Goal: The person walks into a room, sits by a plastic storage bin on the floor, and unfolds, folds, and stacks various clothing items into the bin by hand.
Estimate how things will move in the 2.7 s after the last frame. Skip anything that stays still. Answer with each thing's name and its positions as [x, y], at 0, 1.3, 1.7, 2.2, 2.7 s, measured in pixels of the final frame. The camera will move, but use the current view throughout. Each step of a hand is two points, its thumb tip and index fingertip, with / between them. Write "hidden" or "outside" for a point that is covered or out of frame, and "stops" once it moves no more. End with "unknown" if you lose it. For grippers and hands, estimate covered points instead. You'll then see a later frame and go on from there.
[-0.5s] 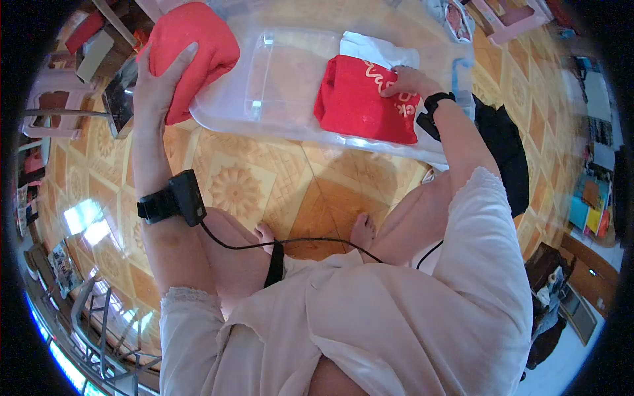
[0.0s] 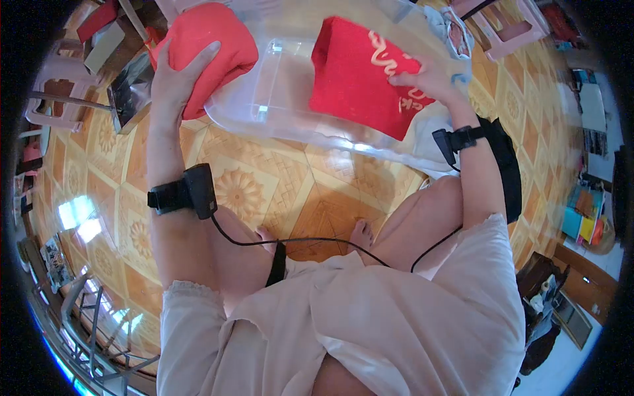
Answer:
red shirt with cream lettering: [365, 77] [378, 25] [382, 27] [303, 98] [305, 100]
right hand: [394, 80]/[396, 61] [423, 37]/[418, 30] [421, 36]/[422, 27] [338, 127]/[340, 99] [334, 139]/[335, 126]

